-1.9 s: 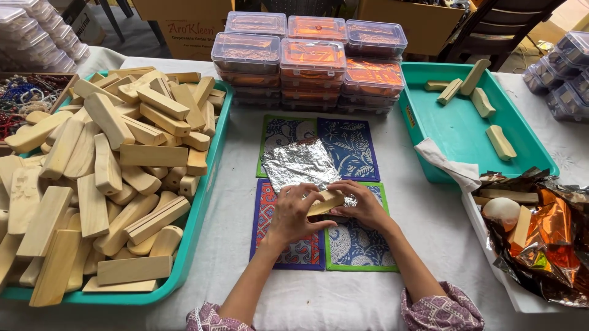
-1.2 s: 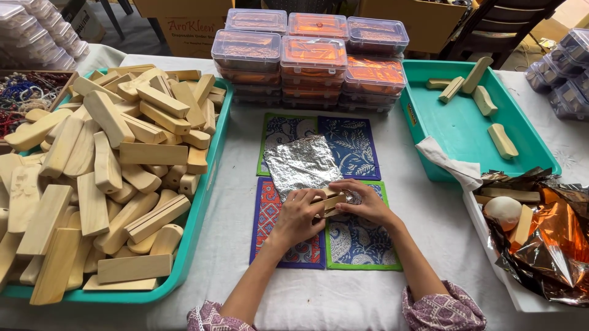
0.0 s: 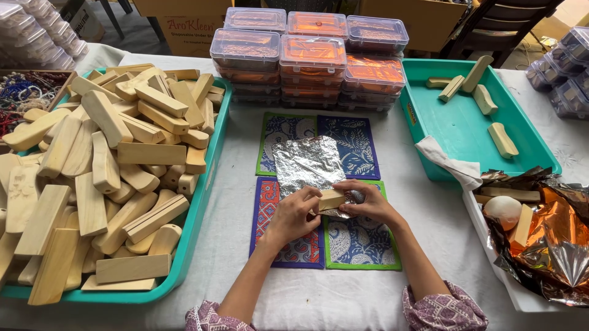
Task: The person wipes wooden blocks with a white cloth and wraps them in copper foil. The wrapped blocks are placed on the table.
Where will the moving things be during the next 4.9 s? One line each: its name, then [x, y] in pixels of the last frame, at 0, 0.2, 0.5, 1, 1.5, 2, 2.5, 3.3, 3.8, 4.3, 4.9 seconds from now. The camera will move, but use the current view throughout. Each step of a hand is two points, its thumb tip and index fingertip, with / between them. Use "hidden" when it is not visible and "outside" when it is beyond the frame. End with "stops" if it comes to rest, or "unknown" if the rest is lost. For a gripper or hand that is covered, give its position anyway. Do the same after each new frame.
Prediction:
copper and silver foil sheet: [309, 168] [309, 168] [310, 169] [311, 171] [310, 173] [310, 171] [309, 174] [309, 178] [312, 176] [312, 182] [315, 183]
left hand: [317, 214]/[313, 211] [316, 213]/[312, 211] [314, 207]/[312, 199] [308, 196]/[308, 182] [314, 203]/[304, 177] [323, 201]/[316, 190] [320, 209]/[315, 193] [289, 197]/[277, 174] [310, 213]/[313, 187] [313, 214]/[306, 194] [315, 211]/[304, 193]
right hand: [340, 211]/[333, 185] [339, 211]/[333, 186] [334, 219]/[328, 188] [331, 204]/[327, 192] [335, 194]/[335, 193] [335, 191]/[336, 193] [329, 200]/[334, 177] [328, 206]/[327, 189] [327, 204]/[327, 186] [329, 201]/[329, 188] [328, 214]/[323, 188]

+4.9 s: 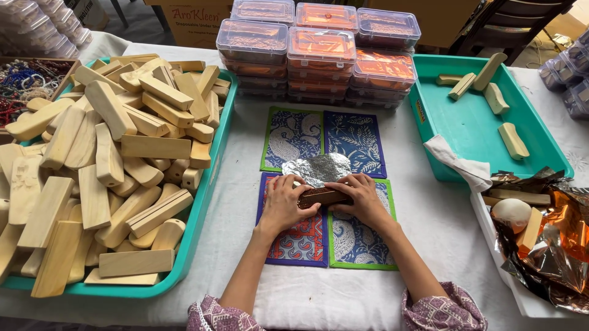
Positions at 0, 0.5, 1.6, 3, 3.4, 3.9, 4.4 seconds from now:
copper and silver foil sheet: [318, 180] [319, 182] [328, 185] stops
left hand: [318, 208]/[308, 190] [313, 209]/[307, 183] [320, 199]/[311, 180] [319, 205]/[311, 186] [320, 204]/[308, 187] [317, 199]/[304, 186] [317, 204]/[317, 176]
right hand: [332, 211]/[326, 185] [330, 209]/[327, 184] [334, 194]/[338, 183] [336, 198]/[345, 181] [335, 199]/[342, 177] [334, 201]/[336, 172] [333, 200]/[337, 169]

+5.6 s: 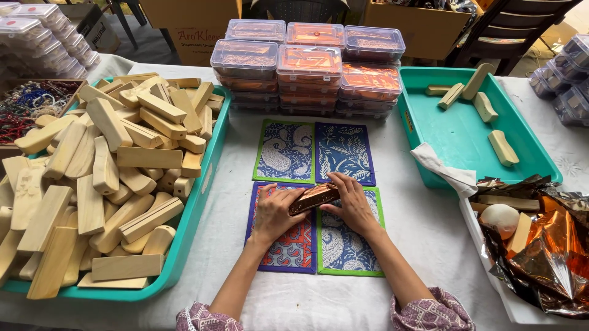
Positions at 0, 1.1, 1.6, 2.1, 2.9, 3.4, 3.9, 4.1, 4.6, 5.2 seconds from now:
copper and silver foil sheet: [314, 198] [245, 137] [239, 145] stops
white cloth: [445, 169] [445, 169] [445, 169] [445, 169] [326, 204] [317, 202] [316, 203] [318, 204] [317, 202] [332, 197]
long grooved wooden block: [150, 158] [150, 158] [150, 158] [150, 158] [150, 158] [150, 158] [154, 159] [151, 159] [230, 136] [328, 188]
left hand: [307, 213]/[303, 193] [250, 153]/[235, 143] [316, 183]/[305, 162] [327, 207]/[323, 188] [318, 205]/[322, 183] [288, 158]/[283, 146] [179, 168]/[169, 158] [168, 169]/[170, 155] [241, 147]/[238, 128] [331, 218]/[325, 186]
right hand: [319, 210]/[327, 175] [318, 208]/[328, 173] [320, 206]/[326, 177] [399, 158]/[417, 143] [328, 213]/[325, 200] [330, 210]/[322, 191] [327, 216]/[320, 202] [326, 216]/[320, 202] [326, 216]/[322, 202] [348, 198]/[346, 193]

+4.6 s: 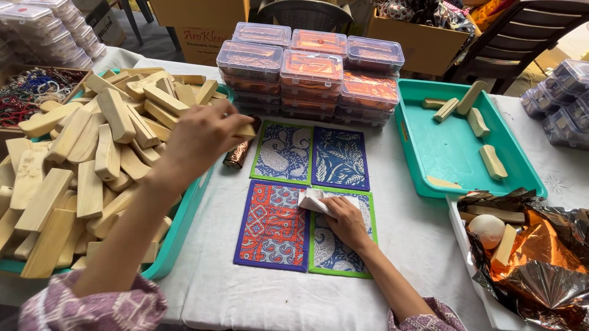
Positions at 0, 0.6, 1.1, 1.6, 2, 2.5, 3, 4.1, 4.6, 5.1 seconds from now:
white cloth: [316, 201] [330, 194] [326, 202] [324, 203] [328, 189] [322, 198] [318, 182] [296, 194] [365, 181] [341, 183]
long grooved wooden block: [237, 130] [327, 187] [330, 182] [328, 184] [331, 173] [327, 184] [323, 171] hidden [317, 196] [305, 177]
short grooved wooden block: [446, 109] [446, 109] [446, 109] [446, 109] [446, 109] [446, 109] [446, 101] [264, 189] [260, 207] [260, 207]
left hand: [247, 141]/[245, 123] [328, 217]/[323, 185] [319, 208]/[319, 191] [317, 208]/[318, 192] [320, 200]/[320, 184] [310, 213]/[308, 197] [312, 199]/[309, 183] [309, 189]/[304, 177] [316, 222]/[318, 205] [310, 200]/[303, 183]
right hand: [323, 215]/[320, 202] [345, 199]/[344, 194] [419, 175]/[439, 176] [438, 158]/[440, 178] [438, 157]/[455, 160] [434, 119]/[448, 109] [448, 111]/[447, 111] [301, 209]/[315, 177] [373, 180]/[384, 171] [368, 184]/[354, 173]

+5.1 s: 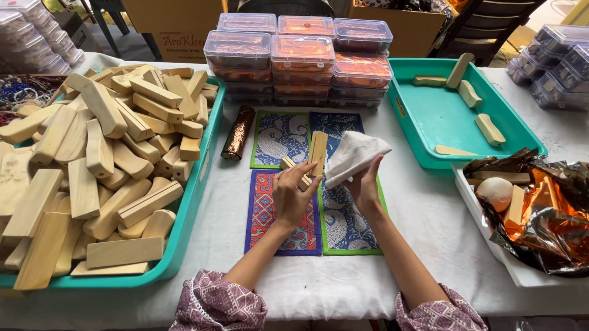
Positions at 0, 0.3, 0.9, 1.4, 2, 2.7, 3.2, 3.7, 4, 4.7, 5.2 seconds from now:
white cloth: [354, 155] [350, 164] [329, 182] [323, 180] [351, 164] [320, 183] [353, 160] [322, 180] [345, 164] [326, 170] [346, 160]
long grooved wooden block: [317, 154] [335, 168] [331, 189] [313, 157] [347, 182] [347, 180] [347, 178] [338, 178] [332, 178] [330, 175] [329, 173]
left hand: [322, 178]/[314, 162] [336, 193]/[328, 164] [329, 189]/[321, 162] [330, 191]/[304, 152] [332, 191]/[335, 174] [319, 185]/[309, 153] [333, 201]/[340, 178] [328, 200]/[309, 152] [325, 187]/[318, 160] [330, 198]/[314, 157] [318, 176]/[311, 155]
right hand: [378, 158]/[361, 152] [364, 159]/[349, 147] [333, 169]/[329, 156] [327, 174]/[329, 160] [360, 159]/[355, 157] [324, 176]/[322, 163] [366, 156]/[361, 154] [326, 176]/[324, 164] [348, 165]/[344, 166] [333, 170]/[336, 159] [348, 164]/[343, 163]

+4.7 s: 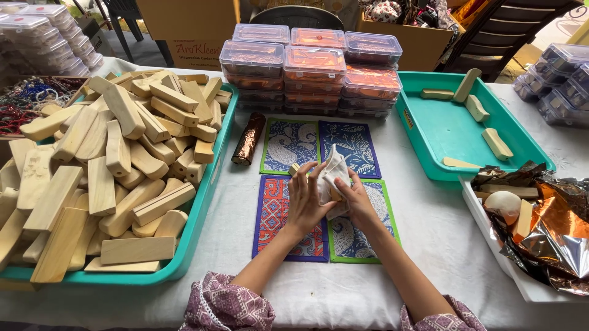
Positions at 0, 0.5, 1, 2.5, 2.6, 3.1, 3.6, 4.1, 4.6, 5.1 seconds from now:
white cloth: [333, 177] [352, 167] [328, 187] [346, 189] [348, 183] [358, 167] [344, 173] [331, 184] [363, 171] [329, 183]
long grooved wooden block: [337, 182] [336, 180] [308, 161] [336, 188] [333, 179] [361, 197] [350, 194] [321, 166] [351, 189] hidden
left hand: [337, 205]/[322, 164] [325, 183]/[318, 161] [332, 194]/[318, 160] [333, 194]/[322, 170] [330, 185]/[315, 172] [352, 215]/[353, 201] [347, 211]/[336, 174] [335, 200]/[316, 158] [345, 204]/[351, 188] [341, 212]/[318, 161]
right hand: [340, 177]/[343, 166] [355, 171]/[349, 170] [334, 181]/[328, 171] [350, 173]/[343, 179] [369, 167]/[349, 171] [374, 166]/[365, 165] [362, 171]/[346, 168] [338, 177]/[329, 175] [370, 166]/[362, 168] [336, 179]/[325, 174]

